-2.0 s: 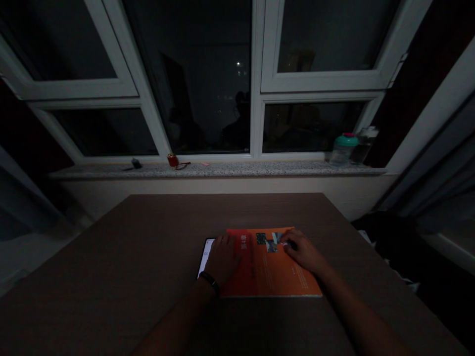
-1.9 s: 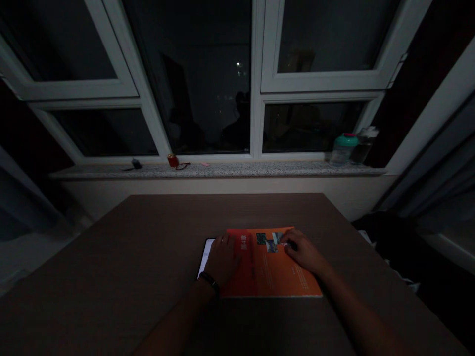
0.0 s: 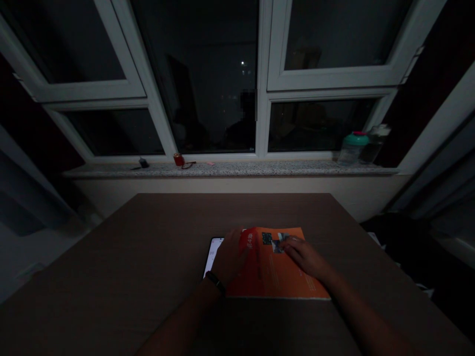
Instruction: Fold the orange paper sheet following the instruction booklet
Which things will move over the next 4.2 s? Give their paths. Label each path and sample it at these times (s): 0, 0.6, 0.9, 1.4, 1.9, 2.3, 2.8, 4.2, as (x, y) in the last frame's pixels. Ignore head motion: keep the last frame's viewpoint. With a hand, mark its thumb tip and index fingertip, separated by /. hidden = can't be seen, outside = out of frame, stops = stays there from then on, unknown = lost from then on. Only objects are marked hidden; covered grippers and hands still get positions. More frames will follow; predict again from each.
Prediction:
left hand: (245, 245)/(246, 229) (258, 262)/(263, 262) (262, 268)/(264, 269) (263, 272)/(266, 269) (257, 260)/(265, 250) stops
right hand: (286, 246)/(281, 250) (278, 251)/(272, 248) (275, 256)/(267, 250) (271, 260)/(259, 245) (271, 266)/(259, 250) (277, 271)/(265, 258) (276, 270)/(272, 264) (264, 257)/(256, 239)

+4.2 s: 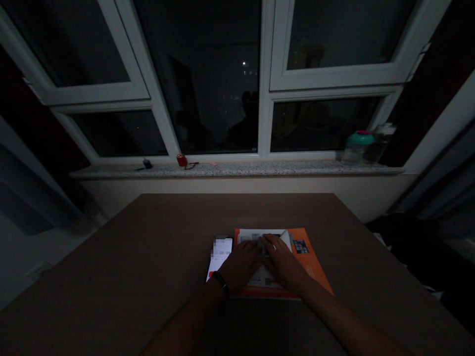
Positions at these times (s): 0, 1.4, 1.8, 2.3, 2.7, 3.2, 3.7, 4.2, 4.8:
orange paper sheet with printed white back: (285, 269) (285, 270) (284, 270) (285, 271) (284, 271) (284, 273) (286, 276) (290, 280) (290, 281)
left hand: (261, 263)/(266, 250) (254, 262)/(262, 248) (253, 262)/(262, 247) (254, 262)/(263, 249) (254, 263)/(262, 249) (253, 263)/(263, 249) (251, 263)/(261, 249) (252, 263)/(261, 249) (270, 278)/(271, 253)
right hand: (268, 258)/(259, 239) (269, 260)/(260, 242) (270, 264)/(261, 242) (270, 261)/(262, 240) (271, 269)/(263, 243) (274, 272)/(264, 246) (280, 278)/(271, 247) (286, 284)/(276, 244) (277, 262)/(271, 238)

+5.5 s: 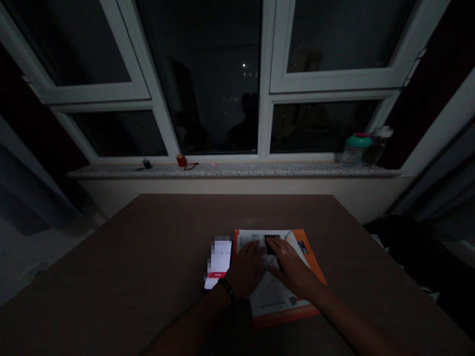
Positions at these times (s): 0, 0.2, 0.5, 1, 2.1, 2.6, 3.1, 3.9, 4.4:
orange paper sheet with printed white back: (289, 283) (293, 287) (299, 292) (300, 294) (303, 295) (315, 299) (314, 298) (316, 303) (330, 306)
left hand: (262, 267)/(266, 250) (262, 267)/(267, 250) (262, 267)/(266, 251) (270, 273)/(270, 253) (271, 273)/(274, 254) (269, 274)/(273, 255) (294, 284)/(291, 252) (286, 272)/(288, 255) (284, 273)/(287, 254)
right hand: (274, 266)/(268, 241) (277, 270)/(271, 244) (284, 279)/(277, 249) (286, 281)/(278, 244) (283, 265)/(275, 243) (295, 275)/(285, 249) (294, 272)/(285, 245) (288, 257)/(284, 237) (300, 268)/(295, 244)

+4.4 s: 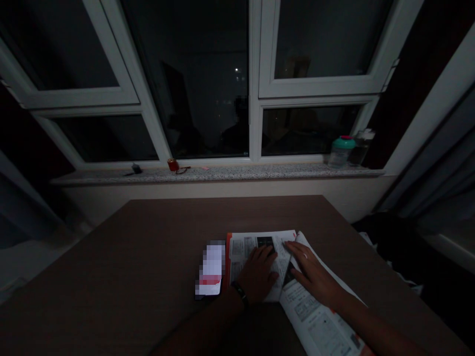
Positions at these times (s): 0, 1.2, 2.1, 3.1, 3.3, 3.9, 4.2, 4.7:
orange paper sheet with printed white back: (321, 305) (338, 307) (350, 309) (359, 308) (361, 309) (384, 311) (388, 309) (390, 303)
left hand: (277, 275)/(279, 255) (300, 285)/(291, 257) (293, 278)/(291, 257) stops
right hand: (292, 269)/(286, 245) (301, 263)/(297, 238) (304, 261)/(301, 239) (309, 247)/(307, 238) (308, 250)/(307, 237) (325, 264)/(319, 246) (327, 266)/(320, 247) (329, 269)/(321, 248)

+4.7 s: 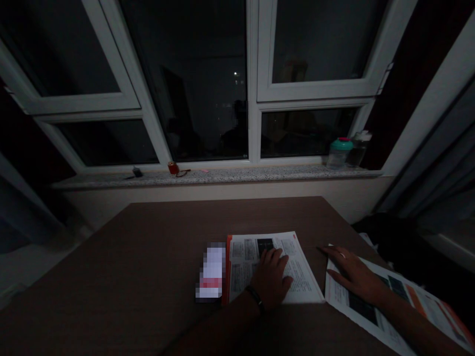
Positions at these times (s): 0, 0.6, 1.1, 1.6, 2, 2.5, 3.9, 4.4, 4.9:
orange paper sheet with printed white back: (390, 304) (383, 292) (369, 282) (338, 265) (320, 261) (303, 258) (295, 254) (295, 255) (286, 256)
left hand: (292, 279)/(290, 259) (293, 280)/(291, 258) (292, 280)/(290, 258) (286, 271)/(289, 258) (266, 265)/(269, 262) (263, 278)/(267, 271) (261, 286)/(266, 272) (266, 291)/(266, 270) (257, 272)/(261, 260)
right hand: (329, 270)/(321, 249) (323, 266)/(318, 256) (318, 268)/(311, 256) (299, 245)/(295, 239) (268, 247)/(266, 245) (264, 242)/(258, 245) (272, 267)/(262, 253) stops

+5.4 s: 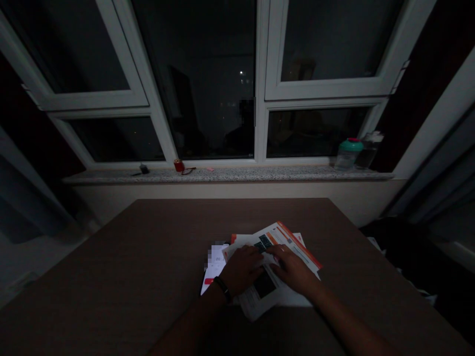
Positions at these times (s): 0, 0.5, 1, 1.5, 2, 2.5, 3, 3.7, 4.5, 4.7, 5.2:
orange paper sheet with printed white back: (272, 267) (267, 270) (272, 276) (276, 277) (275, 285) (279, 290) (275, 299) (272, 299) (271, 300) (272, 300) (274, 297)
left hand: (262, 271)/(265, 260) (262, 271)/(264, 262) (262, 275)/(266, 260) (265, 277)/(268, 264) (263, 275)/(266, 258) (267, 280)/(269, 263) (264, 277)/(267, 264) stops
right hand: (275, 266)/(265, 252) (282, 257)/(277, 246) (278, 264)/(270, 249) (283, 258)/(279, 242) (280, 262)/(273, 247) (282, 257)/(277, 247) (279, 257)/(273, 251) (281, 256)/(276, 248) (288, 257)/(281, 244) (288, 257)/(281, 244) (289, 252)/(281, 236)

